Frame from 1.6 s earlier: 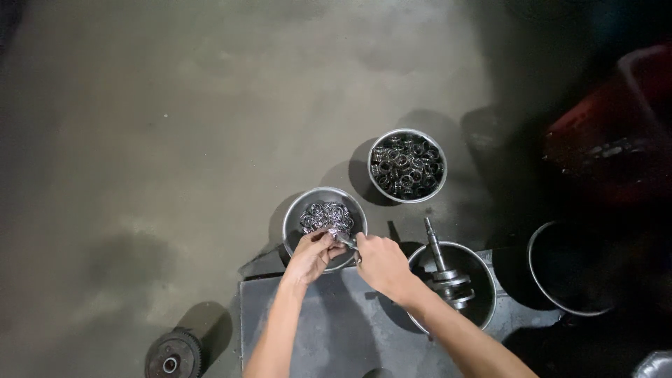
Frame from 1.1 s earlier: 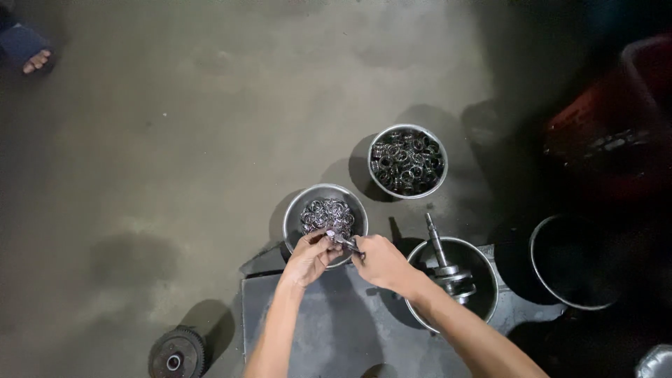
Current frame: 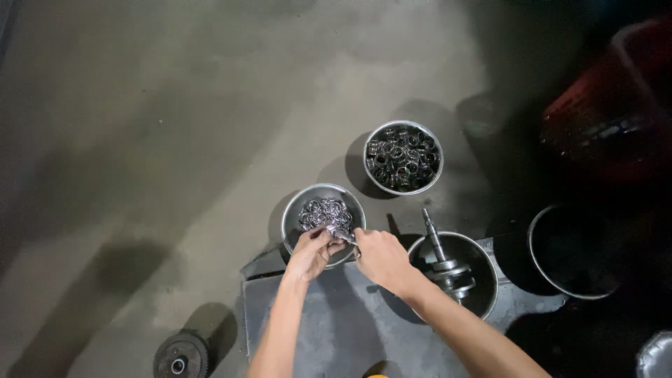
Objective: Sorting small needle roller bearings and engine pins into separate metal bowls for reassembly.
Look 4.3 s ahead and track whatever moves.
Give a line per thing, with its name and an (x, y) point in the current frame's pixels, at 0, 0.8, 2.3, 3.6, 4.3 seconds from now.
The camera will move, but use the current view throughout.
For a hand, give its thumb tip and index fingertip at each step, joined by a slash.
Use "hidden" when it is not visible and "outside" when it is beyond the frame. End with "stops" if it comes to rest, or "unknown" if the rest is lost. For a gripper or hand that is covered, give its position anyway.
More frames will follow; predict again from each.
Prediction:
metal pliers: (348, 237) (345, 239) (350, 241) (349, 242) (403, 192)
shiny needle roller bearing: (331, 229) (329, 230) (336, 234) (336, 234) (416, 172)
right hand: (365, 246)/(362, 245) (358, 250)/(362, 245) (365, 252)/(366, 247) (366, 250)/(366, 248) (403, 205)/(409, 194)

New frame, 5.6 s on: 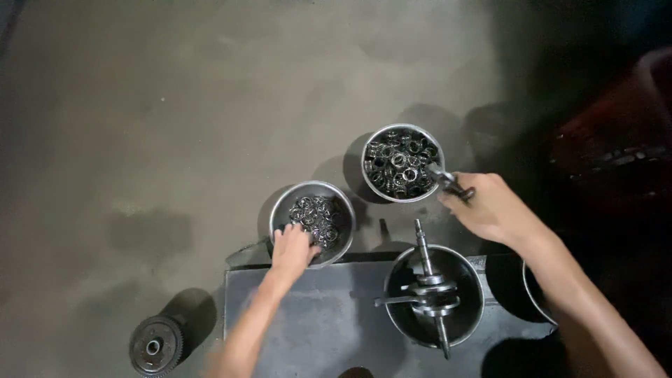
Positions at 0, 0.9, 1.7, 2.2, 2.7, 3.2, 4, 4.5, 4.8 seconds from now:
metal pliers: (447, 182) (342, 241) (342, 246) (343, 245) (345, 246) (349, 248) stops
shiny needle roller bearing: hidden (321, 229) (326, 238) (328, 235) (331, 237) stops
left hand: (316, 252)/(308, 247) (322, 238)/(319, 223) (326, 239)/(330, 235) (330, 238)/(331, 233) (330, 239)/(332, 235) stops
right hand: (447, 204)/(453, 209) (344, 252)/(355, 257) (361, 259)/(361, 252) (359, 257)/(363, 251) (358, 258)/(361, 252) (356, 259)/(357, 256) (357, 259)/(356, 255) (357, 258)/(363, 263) (353, 261)/(359, 263)

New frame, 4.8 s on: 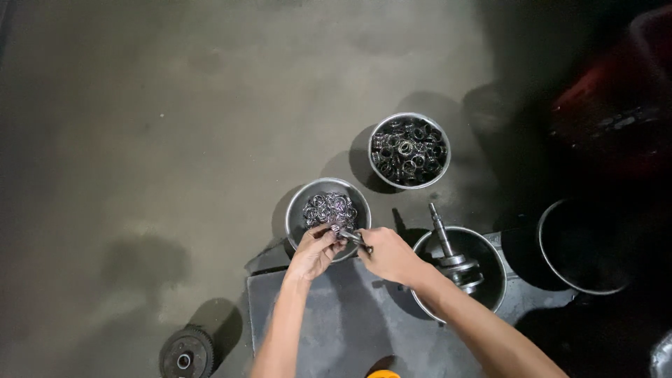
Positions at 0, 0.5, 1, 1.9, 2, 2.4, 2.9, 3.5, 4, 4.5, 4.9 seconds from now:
right hand: (359, 247)/(364, 249) (356, 246)/(372, 251) (371, 246)/(368, 237) (368, 248)/(371, 246) (366, 247)/(369, 245) (370, 252)/(372, 246) (372, 251)/(367, 239) (362, 248)/(363, 245) stops

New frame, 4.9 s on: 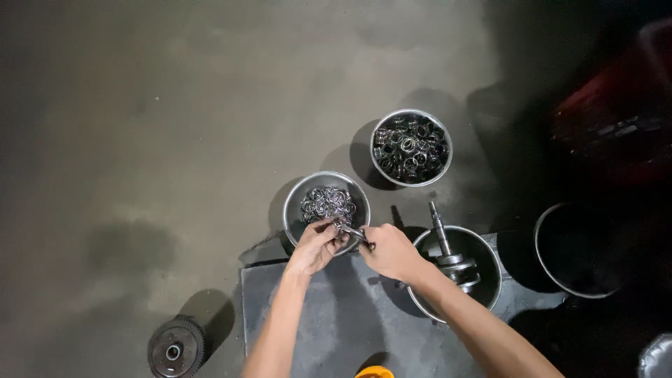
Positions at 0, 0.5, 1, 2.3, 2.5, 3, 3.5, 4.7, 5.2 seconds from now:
metal pliers: (357, 234) (356, 236) (386, 182) (482, 151) (484, 147) (431, 186) (373, 229) (560, 109) (509, 140)
dark needle roller bearing: hidden hidden hidden hidden hidden hidden (330, 221) (382, 181) (341, 177)
left hand: (336, 229)/(337, 224) (335, 228)/(338, 223) (328, 216)/(326, 212) (412, 191)/(406, 179) (349, 180)/(347, 175) (342, 236)/(338, 229) (348, 233)/(330, 213) (390, 188)/(384, 172) (354, 171)/(350, 166)
right hand: (364, 244)/(371, 246) (365, 245)/(365, 236) (400, 199)/(404, 184) (476, 170)/(480, 183) (475, 168)/(483, 180) (435, 206)/(444, 211) (375, 244)/(384, 245) (540, 134)/(531, 135) (498, 157)/(504, 172)

